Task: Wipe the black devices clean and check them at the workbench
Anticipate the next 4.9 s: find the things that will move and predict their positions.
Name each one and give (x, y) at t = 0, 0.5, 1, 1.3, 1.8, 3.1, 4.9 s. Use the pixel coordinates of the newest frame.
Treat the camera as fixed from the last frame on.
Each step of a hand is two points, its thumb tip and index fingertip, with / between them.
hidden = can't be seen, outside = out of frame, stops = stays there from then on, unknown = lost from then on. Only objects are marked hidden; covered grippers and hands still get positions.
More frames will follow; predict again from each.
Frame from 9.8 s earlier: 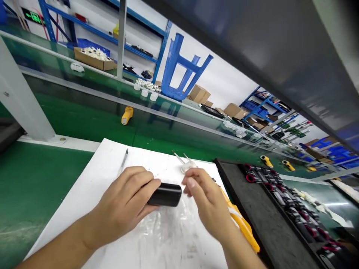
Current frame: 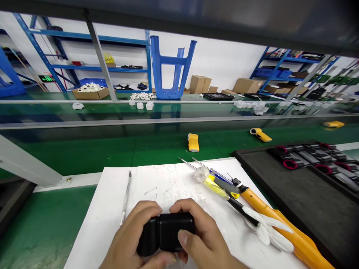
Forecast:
black handheld device with pink ring: (165, 233) (165, 231) (164, 227) (165, 231) (165, 231) (165, 231) (319, 162)
left hand: (163, 242)/(161, 214) (159, 237)/(162, 225) unknown
right hand: (178, 236)/(171, 216) (175, 245)/(172, 214) (173, 238)/(173, 206) (173, 241)/(177, 203) (176, 242)/(178, 204) (182, 238)/(175, 205) (319, 154)/(313, 156)

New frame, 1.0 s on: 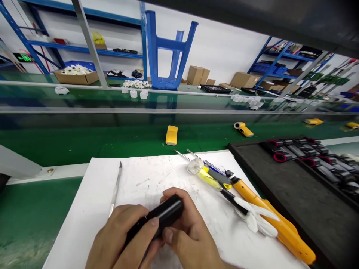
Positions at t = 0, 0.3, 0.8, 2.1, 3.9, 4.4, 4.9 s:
black handheld device with pink ring: (154, 220) (155, 224) (155, 224) (156, 224) (309, 155) (285, 155) (284, 153)
right hand: (164, 231)/(165, 198) (164, 235)/(169, 195) (166, 236)/(170, 196) (173, 230)/(167, 197) (310, 147)/(304, 149) (273, 156)/(278, 156) (268, 158)/(273, 157)

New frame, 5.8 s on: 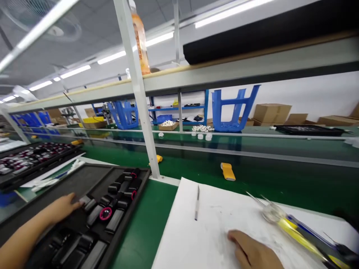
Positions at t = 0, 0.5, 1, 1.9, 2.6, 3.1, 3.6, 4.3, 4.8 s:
black handheld device with pink ring: (87, 203) (92, 204) (129, 175) (235, 221) (248, 228) (250, 232) (247, 227) (251, 231) (252, 227)
left hand: (90, 192)/(81, 198) (83, 211)/(100, 197) (134, 178)/(133, 172) (235, 210)/(228, 203) (245, 239)/(229, 216) (257, 247)/(235, 224) (257, 241)/(241, 233) (236, 239)/(234, 226) (227, 231)/(242, 225)

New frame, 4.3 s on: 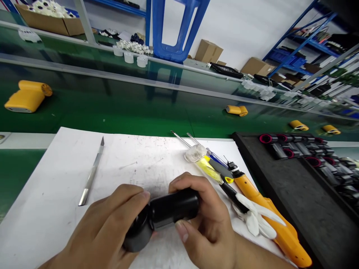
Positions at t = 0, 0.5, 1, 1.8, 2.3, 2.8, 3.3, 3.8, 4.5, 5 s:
black handheld device with pink ring: (160, 214) (162, 215) (160, 225) (162, 215) (165, 214) (164, 214) (166, 217) (157, 221) (164, 238) (182, 235)
yellow and black hammer with cloth-wrapped head: (221, 182) (221, 182) (221, 182) (225, 184) (275, 265) (238, 257) (239, 207) (233, 201) stops
left hand: (141, 217)/(142, 198) (123, 223)/(148, 207) unknown
right hand: (180, 224)/(177, 189) (176, 230)/(175, 192) (170, 239)/(177, 191) (210, 174)/(215, 178) (209, 247)/(200, 238) (205, 251)/(209, 260) (216, 195)/(216, 189) (172, 257)/(170, 196) outside/(169, 207) outside/(184, 216)

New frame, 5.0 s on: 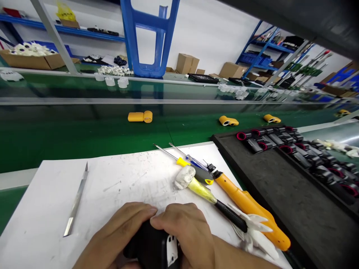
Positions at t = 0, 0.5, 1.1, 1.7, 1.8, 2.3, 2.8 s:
black handheld device with pink ring: (153, 245) (148, 251) (137, 260) (137, 256) (137, 255) (137, 252) (132, 261)
left hand: (145, 262)/(155, 210) (147, 246)/(155, 207) (148, 253)/(151, 225) (129, 244)/(142, 226) (128, 244)/(142, 226) (130, 240)/(143, 227) (142, 253)/(143, 241)
right hand: outside/(150, 226) (151, 264)/(144, 223) outside/(134, 227) (153, 261)/(137, 231) (154, 255)/(137, 230) (154, 248)/(138, 223) outside/(144, 229)

